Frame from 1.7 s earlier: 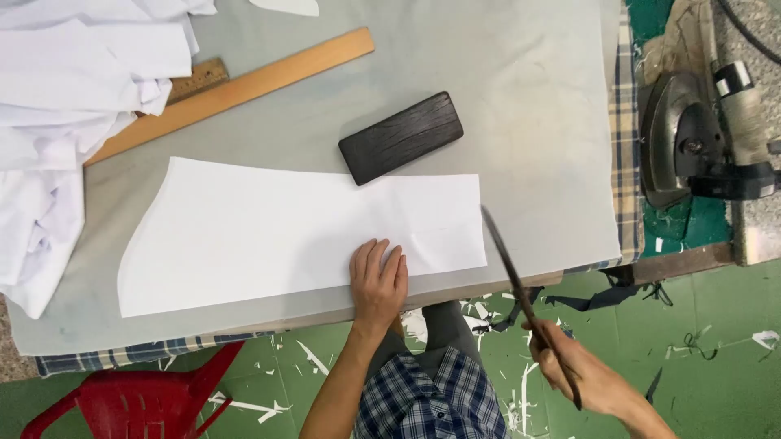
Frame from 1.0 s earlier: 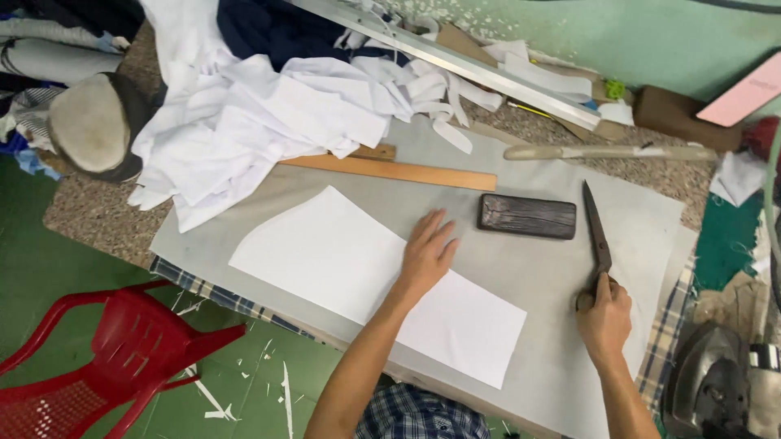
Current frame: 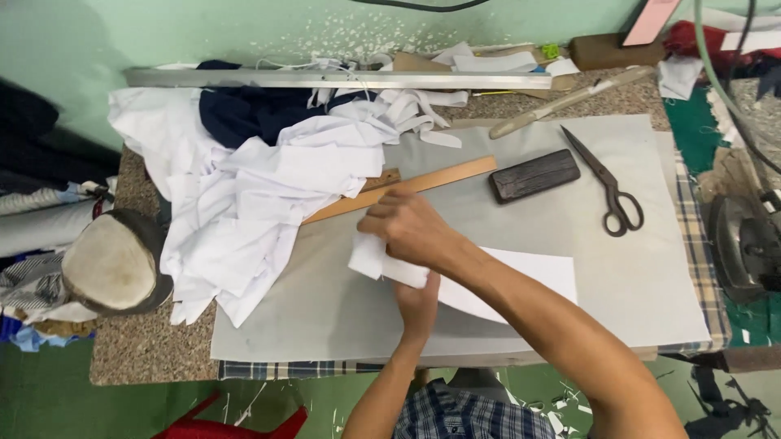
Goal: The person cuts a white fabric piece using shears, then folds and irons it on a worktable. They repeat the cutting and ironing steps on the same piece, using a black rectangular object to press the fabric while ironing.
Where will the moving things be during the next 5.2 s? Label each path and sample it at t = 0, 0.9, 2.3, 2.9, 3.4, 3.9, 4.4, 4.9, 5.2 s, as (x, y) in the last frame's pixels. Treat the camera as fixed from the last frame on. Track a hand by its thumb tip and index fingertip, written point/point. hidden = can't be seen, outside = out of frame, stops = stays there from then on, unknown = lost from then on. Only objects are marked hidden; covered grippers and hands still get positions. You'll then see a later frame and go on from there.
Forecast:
white sleeve-shaped fabric panel: (470, 278) (405, 269) (399, 281) stops
metal steam iron: (747, 248) (747, 248) (764, 254) (471, 286) (497, 286) (540, 294) (698, 311) (751, 252) (755, 248)
left hand: (435, 266)/(418, 247) (361, 308)/(369, 302) (502, 334)/(478, 301) (432, 274)/(415, 249) (430, 278)/(411, 251) (429, 279)/(411, 252) (441, 286)/(418, 259) (542, 298)/(511, 272) (542, 297)/(510, 272)
right hand: (398, 229)/(376, 233) (561, 310)/(527, 304) (779, 231)/outside (455, 273)/(474, 267) (490, 261)/(507, 270) (538, 270)/(555, 280) (709, 277)/(728, 286) (765, 240)/outside (718, 257)/(758, 230)

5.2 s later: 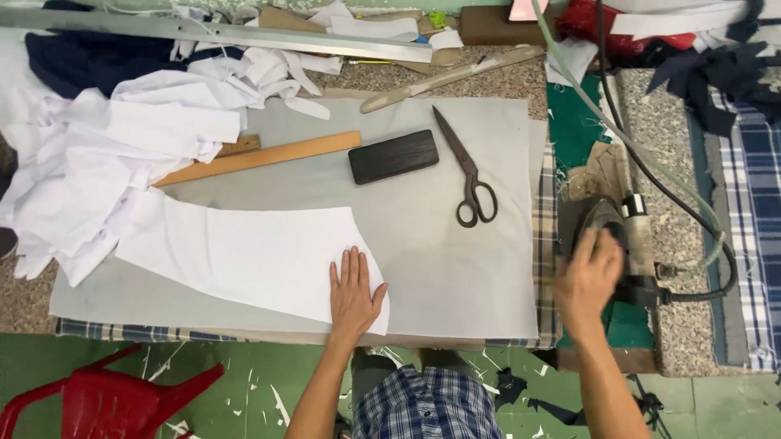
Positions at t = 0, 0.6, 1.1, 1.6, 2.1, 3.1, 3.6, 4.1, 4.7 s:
large dark tailor's shears: (469, 171) (473, 181) (441, 388) (408, 362) (398, 347) (398, 332) (399, 327) (388, 310) (388, 300)
left hand: (386, 282)/(363, 254) (365, 310)/(342, 284) (372, 324)/(353, 290) (378, 316)/(377, 306) (383, 319)/(380, 314) (380, 322)/(381, 315) stops
right hand: (558, 256)/(589, 232) (484, 230)/(493, 195) (451, 431)/(450, 427) (426, 401)/(408, 394) (403, 387)/(403, 389) (404, 372)/(407, 372) (408, 366)/(410, 369) (394, 348)/(402, 356) (398, 333)/(403, 346)

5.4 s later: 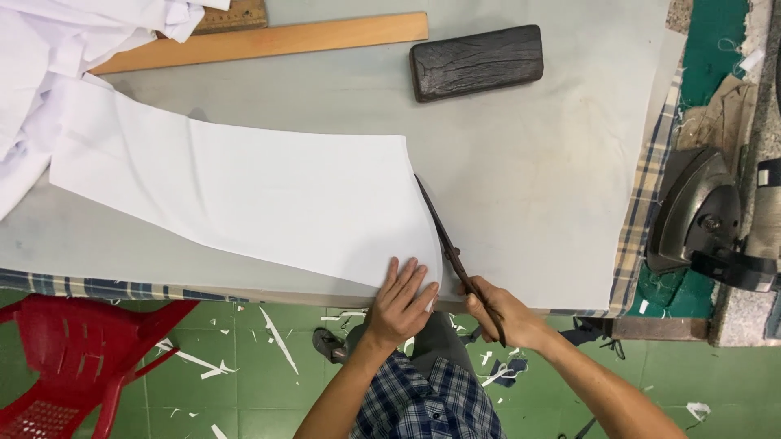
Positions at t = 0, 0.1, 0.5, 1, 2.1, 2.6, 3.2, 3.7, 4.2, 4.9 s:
large dark tailor's shears: (454, 257) (461, 257) (502, 269) (469, 270) (443, 252) (431, 242) (432, 242) (426, 231) (420, 226) (487, 227)
white sleeve-shaped fabric panel: (250, 195) (250, 195) (241, 193) (237, 186) stops
left hand: (435, 294)/(440, 284) (435, 293)/(439, 283) (342, 232)/(306, 208) (411, 214)/(406, 198) (407, 217)/(406, 201) stops
right hand: (466, 293)/(459, 306) (482, 290)/(468, 303) (528, 314)/(503, 313) (493, 309)/(470, 313) (452, 291)/(442, 298) (433, 283)/(429, 290) (438, 282)/(427, 285) (430, 271)/(420, 278) (414, 267)/(413, 276) (495, 272)/(481, 270)

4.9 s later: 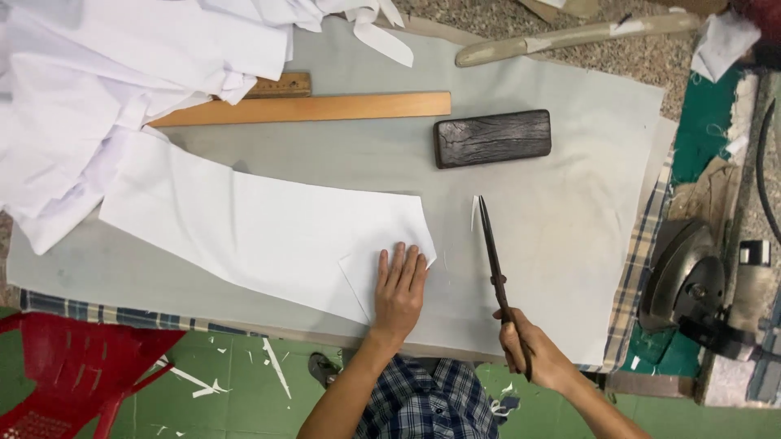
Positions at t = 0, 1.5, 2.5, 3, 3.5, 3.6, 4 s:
large dark tailor's shears: (498, 282) (501, 290) (493, 283) (469, 275) (469, 275) (466, 274) (447, 268)
left hand: (425, 267)/(424, 257) (446, 273)/(444, 264) (449, 272)/(443, 265) (450, 273)/(444, 267) (449, 275)/(444, 270) stops
right hand: (505, 326)/(489, 320) (535, 318)/(525, 309) (529, 313)/(529, 308) (508, 304)/(504, 298) (507, 303)/(505, 299) (504, 301)/(500, 298) (481, 295)/(482, 291)

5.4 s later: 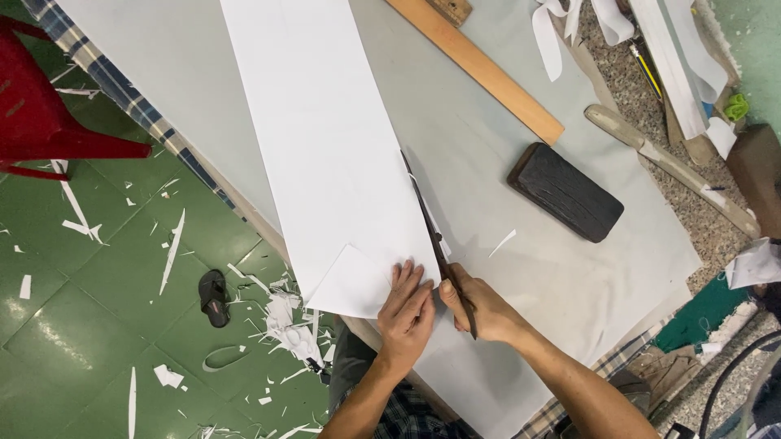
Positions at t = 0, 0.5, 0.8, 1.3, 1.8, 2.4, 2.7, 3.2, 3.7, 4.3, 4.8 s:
large dark tailor's shears: (436, 240) (435, 234) (431, 226) (448, 237) (530, 292) (528, 269) (528, 269) (528, 269) hidden hidden hidden
white sleeve-shaped fabric panel: (325, 129) (325, 129) (325, 129) (325, 129) (325, 129) (335, 156) (308, 134) outside outside outside outside
red plastic armchair: (29, 104) (29, 104) (29, 104) (29, 104) (29, 104) (29, 104) (29, 104) (29, 104) (29, 104) (29, 104) outside
left hand: (428, 291)/(431, 280) (429, 290)/(430, 283) (427, 291)/(429, 284) (430, 290)/(431, 281) (336, 232)/(337, 222) (251, 15)/(221, 2) outside outside outside outside outside
right hand: (440, 286)/(437, 291) (438, 276)/(435, 286) (428, 267)/(430, 278) (458, 278)/(443, 283) (514, 341)/(541, 311) (303, 251)/(316, 235) (284, 207)/(300, 176) (79, 9)/(118, 7) outside outside (15, 140)/(33, 131)

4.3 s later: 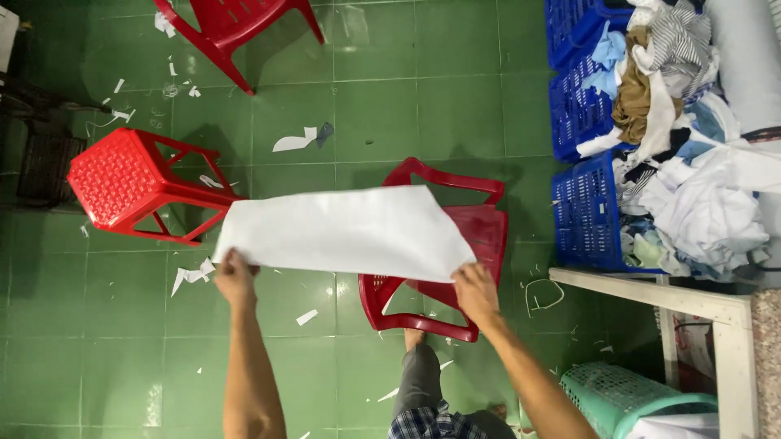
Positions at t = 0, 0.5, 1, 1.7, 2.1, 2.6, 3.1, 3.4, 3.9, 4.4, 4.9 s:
white sleeve-shaped fabric panel: (342, 232) (400, 265) (473, 353) (498, 365) (513, 372) (513, 372) (513, 372) hidden hidden hidden hidden
red plastic armchair: (433, 250) (460, 276) (539, 356) outside outside outside outside outside outside outside hidden
left hand: (233, 251)/(230, 246) (389, 299)/(376, 284) (469, 385)/(452, 382) outside outside outside outside outside outside outside outside
right hand: (455, 280)/(453, 278) (519, 363)/(524, 356) outside outside outside outside outside outside outside outside outside

